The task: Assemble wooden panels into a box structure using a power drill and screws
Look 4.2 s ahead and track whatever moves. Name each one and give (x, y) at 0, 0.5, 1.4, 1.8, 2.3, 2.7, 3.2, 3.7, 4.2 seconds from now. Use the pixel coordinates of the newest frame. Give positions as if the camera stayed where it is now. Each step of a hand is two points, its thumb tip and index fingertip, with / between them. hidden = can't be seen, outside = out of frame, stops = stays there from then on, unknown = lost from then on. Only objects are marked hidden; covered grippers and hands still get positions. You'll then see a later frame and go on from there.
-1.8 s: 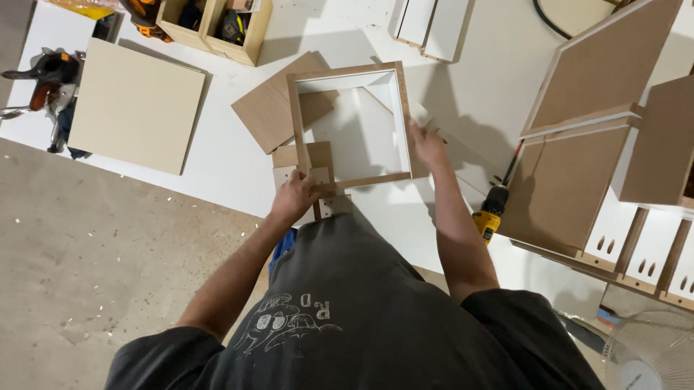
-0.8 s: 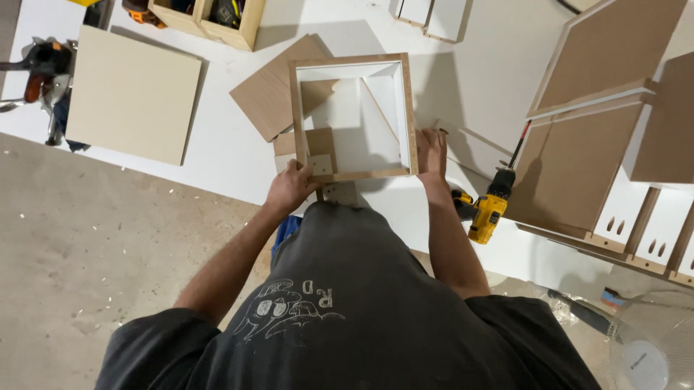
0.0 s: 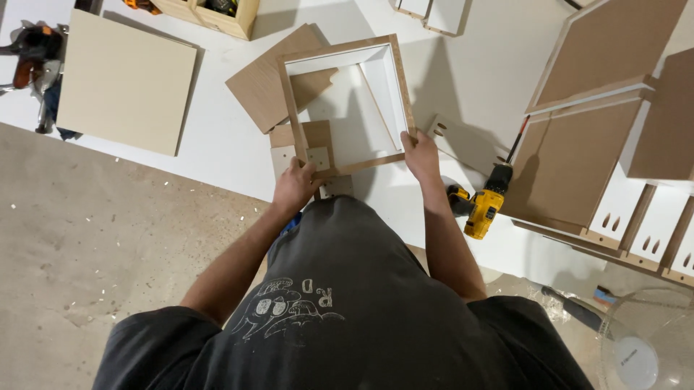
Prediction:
left hand: (322, 182)/(310, 177) (322, 185)/(314, 171) (310, 206)/(290, 160) (314, 209)/(286, 162) (315, 210)/(288, 162) (306, 197)/(279, 149) (301, 197)/(293, 155) (299, 194)/(292, 156) (305, 187)/(295, 155)
right hand: (399, 132)/(408, 136) (341, 183)/(336, 168) (329, 176)/(325, 166) (297, 135)/(292, 131) (300, 140)/(299, 142) (294, 124)/(291, 128) (288, 139)/(273, 119) (323, 170)/(330, 165) (659, 162)/(655, 163)

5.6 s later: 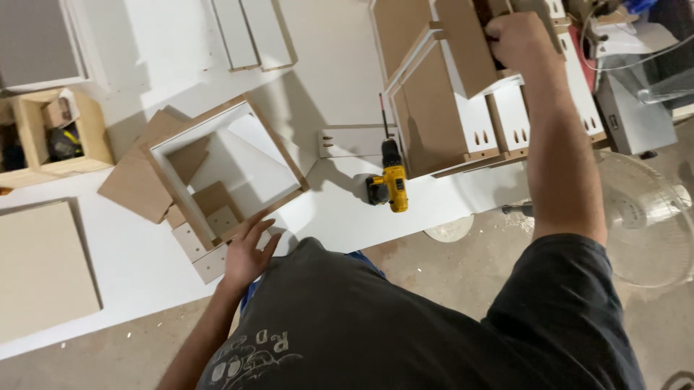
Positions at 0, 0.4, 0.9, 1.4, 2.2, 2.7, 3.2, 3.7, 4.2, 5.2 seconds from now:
yellow and black cordless drill: (395, 182) (395, 182) (395, 182) (395, 182) (392, 186) (377, 204) stops
black and yellow drill battery: (376, 190) (376, 190) (376, 190) (376, 190) (372, 193) hidden hidden hidden hidden (350, 218)
left hand: (279, 236)/(274, 222) (268, 238)/(262, 223) (268, 236)/(263, 224) (270, 243)/(268, 234) (323, 229)/(318, 227) (275, 216)/(267, 220) (278, 210)/(268, 206) (278, 220)/(272, 216) (273, 217)/(272, 220) (193, 196)/(177, 175)
right hand: (497, 44)/(490, 44) (500, 44)/(492, 43) (512, 18)/(503, 18) (331, 182)/(333, 178) (367, 210)/(392, 201) (368, 195)/(374, 195) (366, 195)/(372, 192) (364, 197)/(371, 192) (363, 205)/(369, 197) (227, 273)/(227, 259)

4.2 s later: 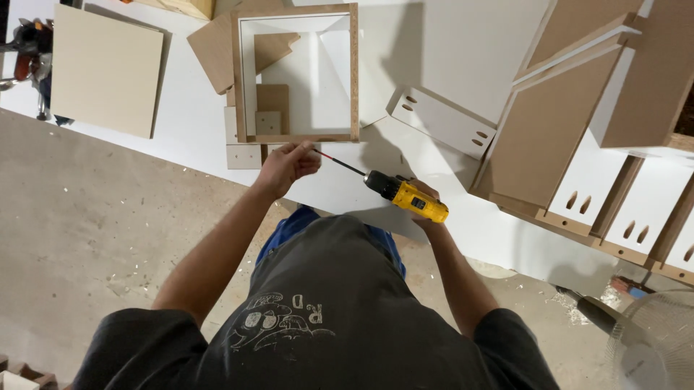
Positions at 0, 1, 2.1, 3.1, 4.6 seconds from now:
open wooden box frame with white inside: (296, 74) (294, 86) (296, 89) (300, 100) (307, 116)
yellow and black cordless drill: (412, 199) (415, 197) (415, 197) (415, 197) (350, 169)
black and yellow drill battery: hidden (383, 191) (383, 191) hidden (334, 220)
small metal screw: (309, 147) (309, 144) (309, 144) (309, 144) (271, 142)
left hand: (310, 145)/(311, 148) (257, 83)/(253, 55) (273, 149)/(258, 131) stops
right hand: (404, 187)/(415, 182) (251, 169)/(256, 158) (256, 166)/(260, 154) (394, 201)/(423, 197) (335, 181)/(335, 184)

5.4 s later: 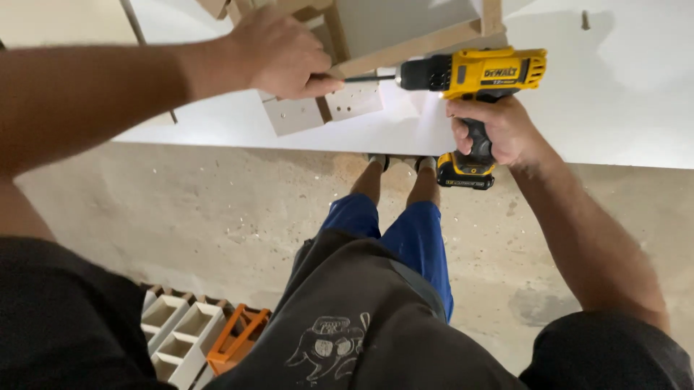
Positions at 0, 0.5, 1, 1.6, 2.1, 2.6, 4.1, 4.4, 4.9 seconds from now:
open wooden box frame with white inside: (385, 16) (387, 25) (389, 26) (389, 26) (387, 25) (385, 24) outside outside outside
yellow and black cordless drill: (479, 74) (478, 76) (477, 79) (474, 80) (472, 79) (471, 80) (465, 75) stops
black and yellow drill battery: (466, 173) (462, 175) (459, 176) (457, 177) (456, 177) (456, 177) (443, 175) stops
left hand: (337, 85)/(299, 78) (335, 86)/(305, 80) (336, 85)/(302, 80) (335, 84)/(303, 78) (333, 83)/(300, 78) (331, 82)/(299, 77) (349, 67)/(319, 63) (346, 69)/(315, 66) (344, 76)/(315, 64)
right hand: (449, 108)/(452, 111) (447, 109)/(450, 114) (445, 110)/(448, 116) (442, 112)/(448, 119) (440, 112)/(445, 117) (439, 111)/(445, 117) (444, 94)/(444, 107) stops

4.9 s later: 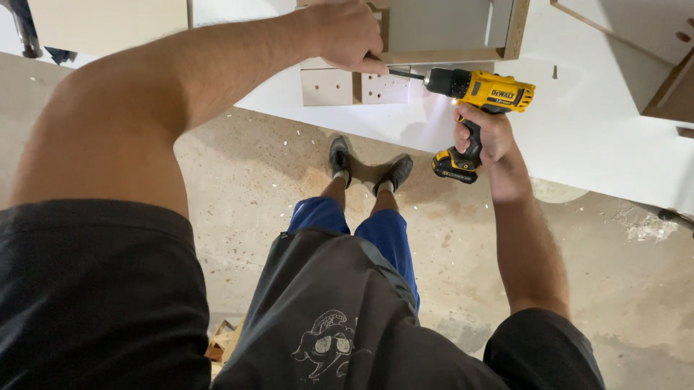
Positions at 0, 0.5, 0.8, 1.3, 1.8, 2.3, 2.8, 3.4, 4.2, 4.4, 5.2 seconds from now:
open wooden box frame with white inside: (439, 22) (438, 22) (439, 24) (442, 21) (443, 21) (445, 22) (445, 20) outside outside outside hidden
yellow and black cordless drill: (487, 91) (487, 90) (487, 91) (487, 91) (485, 91) (483, 92) (483, 91) (453, 181) (174, 270) (73, 292) outside
black and yellow drill battery: (454, 169) (454, 168) (454, 169) (453, 169) (452, 169) (452, 170) (451, 169) (402, 213) (214, 206) (100, 221) outside
left hand: (386, 73)/(357, 59) (382, 68)/(352, 60) (380, 68)/(354, 59) (381, 67)/(346, 60) (383, 67)/(345, 56) (384, 68)/(355, 61) (383, 70)/(347, 60) (383, 72)/(356, 52) (168, 259)/(164, 251) (55, 282)/(55, 272) outside
right hand: (460, 105)/(458, 117) (461, 106)/(458, 115) (460, 110)/(459, 106) (455, 110)/(459, 112) (455, 110)/(460, 114) (454, 111)/(459, 115) (453, 111)/(457, 113) (424, 181)/(422, 201) (206, 261)/(169, 256) (80, 321)/outside outside

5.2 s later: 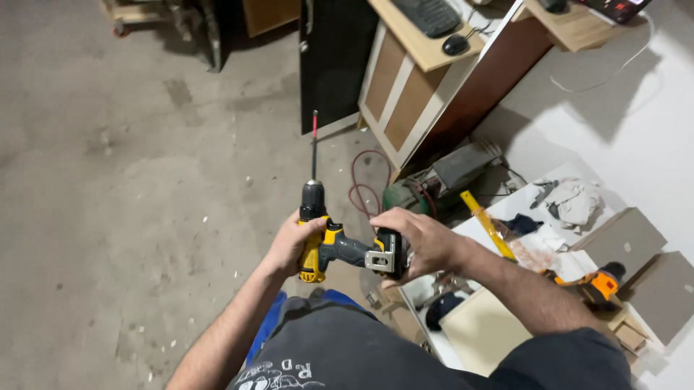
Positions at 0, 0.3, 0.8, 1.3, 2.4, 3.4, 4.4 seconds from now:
yellow and black cordless drill: (317, 241) (331, 178) (332, 62) (356, 33) (383, 18) (385, 28) (345, 50)
black and yellow drill battery: (390, 252) (459, 82) outside outside outside outside hidden
black and yellow drill battery: (554, 4) (554, 4) (554, 4) (554, 4) (554, 4) (547, 3) (404, 87)
left hand: (328, 223)/(324, 220) (341, 158)/(340, 157) (340, 45)/(339, 50) (365, 19)/(363, 24) (391, 7)/(390, 11) (395, 16)/(391, 20) (356, 51)/(359, 43)
right hand: (386, 288)/(372, 222) (444, 93)/(456, 60) outside outside outside (525, 8)/outside (399, 82)/(415, 83)

